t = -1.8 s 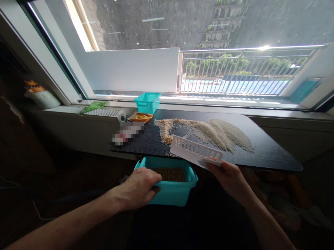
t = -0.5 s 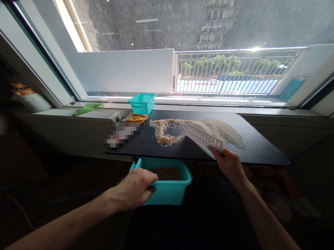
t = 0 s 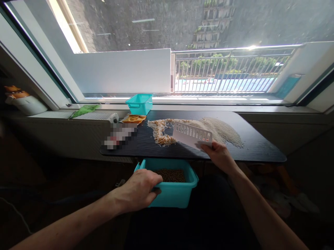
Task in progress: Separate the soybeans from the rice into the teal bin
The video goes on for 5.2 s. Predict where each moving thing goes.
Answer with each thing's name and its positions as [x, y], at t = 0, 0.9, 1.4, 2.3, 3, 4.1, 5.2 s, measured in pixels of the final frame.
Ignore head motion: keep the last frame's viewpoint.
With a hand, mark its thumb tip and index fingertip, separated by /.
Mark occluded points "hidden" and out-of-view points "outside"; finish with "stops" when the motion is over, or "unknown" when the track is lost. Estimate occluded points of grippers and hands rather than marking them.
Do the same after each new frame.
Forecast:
left hand: [156, 190]/[153, 192] [162, 189]/[158, 190] [162, 189]/[158, 190] [162, 188]/[157, 189] [162, 188]/[157, 189] [145, 190]/[141, 193] [154, 187]/[148, 190]
right hand: [200, 144]/[197, 144] [203, 148]/[201, 147] [204, 149]/[202, 148] [203, 151]/[200, 149] [199, 148]/[197, 146] [176, 147]/[173, 148] [205, 146]/[201, 141]

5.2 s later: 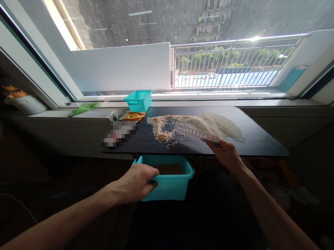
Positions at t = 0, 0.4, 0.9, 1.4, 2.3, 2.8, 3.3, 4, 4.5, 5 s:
right hand: [205, 141]/[202, 137] [201, 143]/[199, 142] [203, 147]/[201, 146] [194, 150]/[190, 149] [197, 144]/[195, 142] [197, 149]/[193, 146] [196, 149]/[192, 147] [209, 142]/[206, 142] [208, 132]/[205, 132] [206, 133]/[204, 131]

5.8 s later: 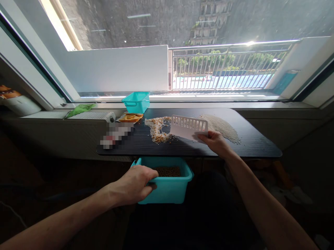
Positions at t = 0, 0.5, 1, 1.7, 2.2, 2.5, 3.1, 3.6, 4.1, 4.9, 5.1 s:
right hand: [196, 135]/[195, 135] [205, 139]/[204, 137] [205, 140]/[203, 138] [199, 144]/[196, 142] [174, 150]/[170, 150] [181, 150]/[178, 149] [186, 144]/[184, 143] [184, 145]/[182, 145] [190, 151]/[187, 147] [173, 150]/[170, 148] [162, 140]/[161, 144]

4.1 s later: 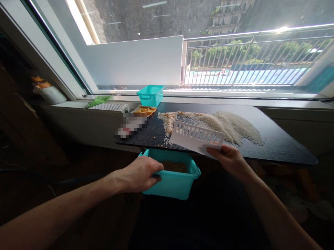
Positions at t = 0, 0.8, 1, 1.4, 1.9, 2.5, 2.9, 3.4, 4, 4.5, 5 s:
left hand: [158, 178]/[153, 179] [150, 177]/[145, 179] [142, 175]/[137, 176] [124, 171]/[120, 175] [117, 168]/[112, 172] [125, 176]/[122, 180] [146, 178]/[140, 181] [159, 178]/[152, 180] [161, 178]/[156, 178] stops
right hand: [206, 148]/[202, 144] [189, 145]/[184, 144] [176, 135]/[175, 138] [158, 130]/[157, 133] [156, 131]/[153, 133] [170, 155]/[160, 150] [200, 156]/[189, 149] [225, 137]/[220, 136] [209, 139]/[204, 139] [204, 138]/[200, 136] [206, 140]/[202, 139]

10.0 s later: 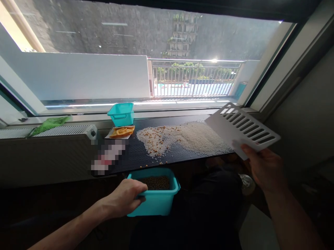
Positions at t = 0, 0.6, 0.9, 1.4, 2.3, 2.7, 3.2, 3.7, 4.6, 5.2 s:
left hand: [142, 198]/[138, 200] [145, 200]/[142, 202] [141, 202]/[135, 206] [136, 204]/[133, 207] [138, 205]/[141, 208] [143, 203]/[147, 205] [142, 206]/[148, 207] [144, 206]/[149, 210] [147, 207]/[151, 211] [146, 209]/[151, 211]
right hand: [241, 144]/[241, 140] [194, 159]/[193, 156] [195, 170]/[191, 166] [186, 167]/[180, 164] [203, 145]/[201, 145] [201, 149]/[199, 148] [197, 155]/[195, 152] [195, 159]/[193, 155] [197, 163]/[194, 160] [195, 164]/[192, 162]

